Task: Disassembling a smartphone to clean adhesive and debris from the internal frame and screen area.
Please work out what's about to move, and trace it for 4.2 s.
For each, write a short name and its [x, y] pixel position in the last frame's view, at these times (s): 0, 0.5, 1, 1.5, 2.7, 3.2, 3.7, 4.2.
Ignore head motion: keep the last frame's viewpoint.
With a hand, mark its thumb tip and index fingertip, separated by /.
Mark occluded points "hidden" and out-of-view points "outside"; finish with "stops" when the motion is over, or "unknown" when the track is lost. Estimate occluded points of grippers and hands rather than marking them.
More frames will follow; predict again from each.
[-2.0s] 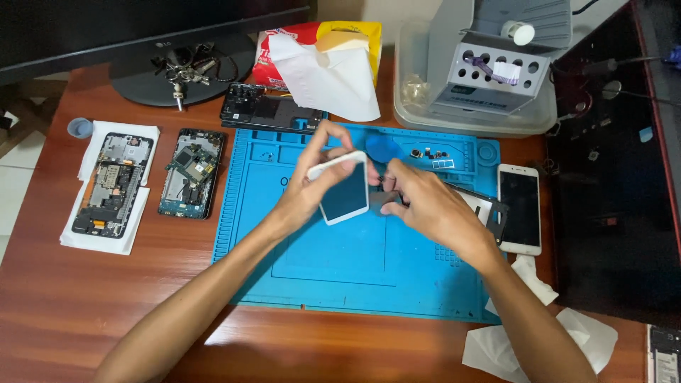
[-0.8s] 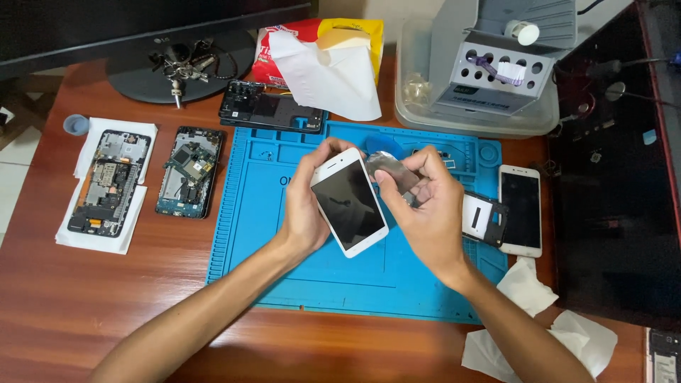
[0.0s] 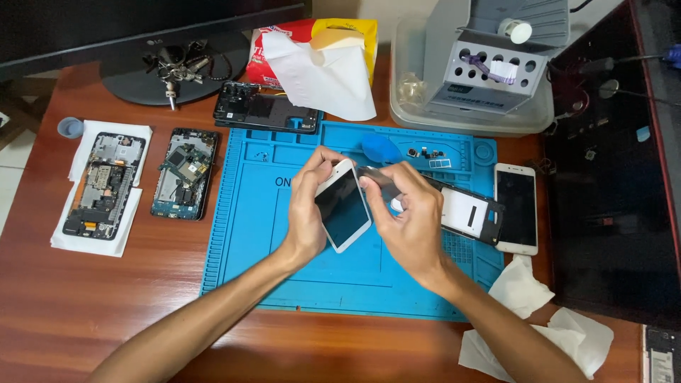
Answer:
left hand: [326, 164]/[350, 169] [326, 164]/[352, 167] [327, 163]/[351, 168] [329, 153]/[357, 160] [325, 155]/[355, 153] [318, 147]/[327, 165] [324, 150]/[333, 164] [334, 153]/[344, 151]

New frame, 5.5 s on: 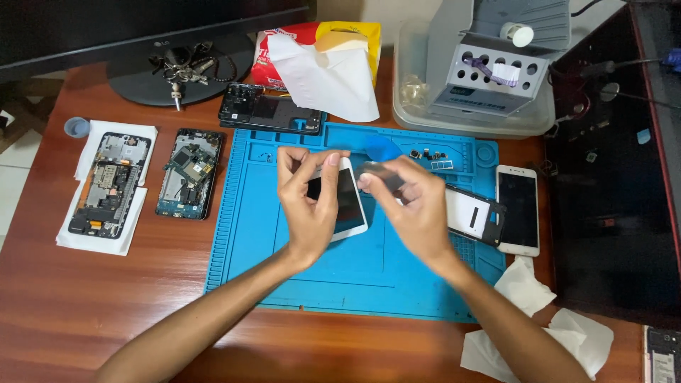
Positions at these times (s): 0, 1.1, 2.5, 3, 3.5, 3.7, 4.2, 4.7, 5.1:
white smartphone with open back: [344, 200] [349, 194] [335, 196] [335, 199] [337, 183] [334, 178] [336, 174] [329, 170] [328, 169]
thin metal pry sheet: [381, 178] [387, 180] [376, 183] [373, 184] [392, 174] [388, 176] [369, 203] [366, 196] [368, 196]
left hand: [332, 156]/[348, 156] [353, 189]/[374, 162] [326, 177]/[336, 157] [328, 180]/[338, 159] [339, 193]/[337, 154] [336, 185]/[326, 146] [320, 165]/[305, 134] [327, 170]/[313, 141] [328, 170]/[314, 139]
right hand: [364, 177]/[361, 175] [374, 180]/[367, 175] [363, 192]/[356, 178] [357, 194]/[357, 175] [372, 181]/[378, 163] [369, 183]/[376, 168] [357, 195]/[356, 199] [360, 191]/[363, 198] [357, 190]/[364, 196]

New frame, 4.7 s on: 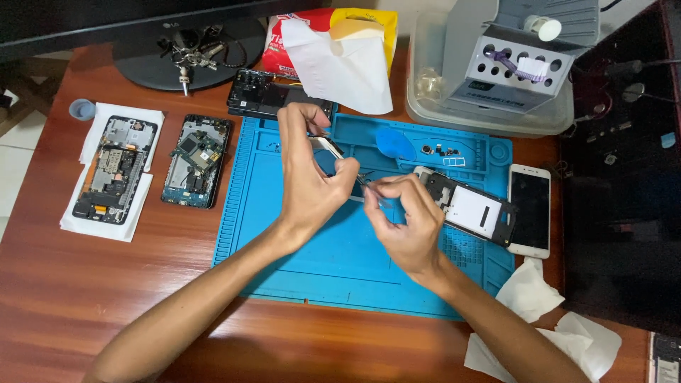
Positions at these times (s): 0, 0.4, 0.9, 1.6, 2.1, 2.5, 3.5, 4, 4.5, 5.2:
white smartphone with open back: [340, 163] [339, 162] [341, 162] [347, 180] [340, 171] [344, 169] [348, 175] [346, 176] [340, 165] [360, 156]
thin metal pry sheet: [377, 190] [379, 191] [381, 179] [373, 183] [362, 198] [361, 210] [361, 213] [360, 199] [371, 183] [404, 150]
left hand: [338, 163]/[326, 132] [339, 162]/[327, 130] [344, 169]/[334, 134] [334, 170]/[334, 128] [331, 157]/[323, 122] [338, 163]/[328, 130] [338, 164]/[330, 132] [335, 162]/[332, 131] [335, 159]/[340, 121] [333, 154]/[356, 109]
right hand: [371, 186]/[373, 193] [368, 184]/[375, 190] [372, 181]/[376, 183] [359, 186]/[362, 186] [361, 192]/[363, 199] [362, 205]/[360, 205] [364, 197]/[363, 207] [362, 193]/[360, 200] [358, 187]/[361, 186] [388, 155]/[392, 137]

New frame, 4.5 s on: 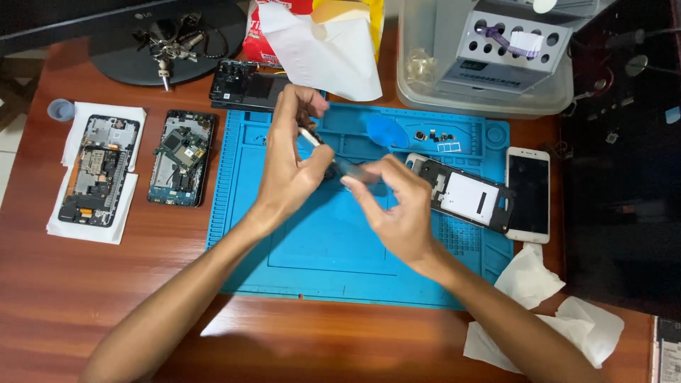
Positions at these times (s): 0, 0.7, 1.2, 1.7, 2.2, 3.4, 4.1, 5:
white smartphone with open back: [326, 156] [347, 145] [345, 151] [338, 152] [319, 170] [355, 180] [358, 186] [357, 191]
thin metal pry sheet: [360, 173] [395, 137] [389, 152] [375, 204] [371, 242] stops
left hand: [321, 149]/[323, 110] [319, 145]/[340, 96] [329, 131]/[337, 106] [339, 115]/[321, 109] [295, 146]/[300, 97] [368, 163]/[377, 122] [365, 149]/[378, 132] [381, 150]/[378, 132]
right hand: [346, 178]/[350, 178] [378, 143]/[380, 124] [382, 155]/[390, 149] [377, 215]/[375, 213] [384, 194]/[382, 191] [370, 165]/[376, 115] [375, 168]/[374, 126] [382, 150]/[378, 147]

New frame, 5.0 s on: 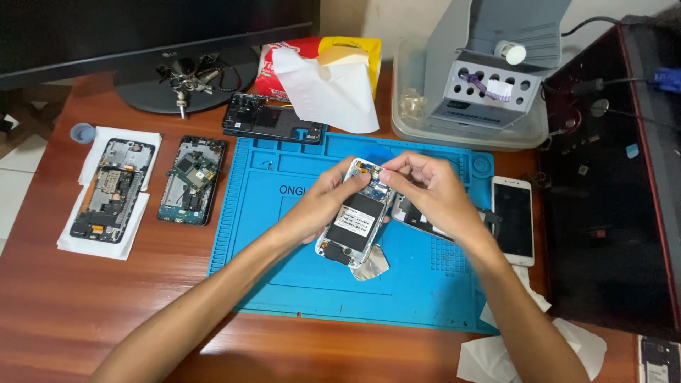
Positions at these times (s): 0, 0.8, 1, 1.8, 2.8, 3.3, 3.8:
white smartphone with open back: [356, 214] [352, 189] [356, 189] [455, 217] [438, 212] stops
left hand: [379, 177]/[376, 161] [330, 156]/[324, 147] [336, 162]/[333, 160] [362, 169]/[376, 176] [370, 191]/[378, 188] [239, 197]/[188, 148] [221, 195]/[177, 164]
right hand: [380, 177]/[377, 174] [338, 237]/[372, 173] [352, 243]/[377, 171] [470, 258]/[467, 201] [454, 250]/[448, 189] [447, 250]/[440, 181] [447, 248]/[441, 181]

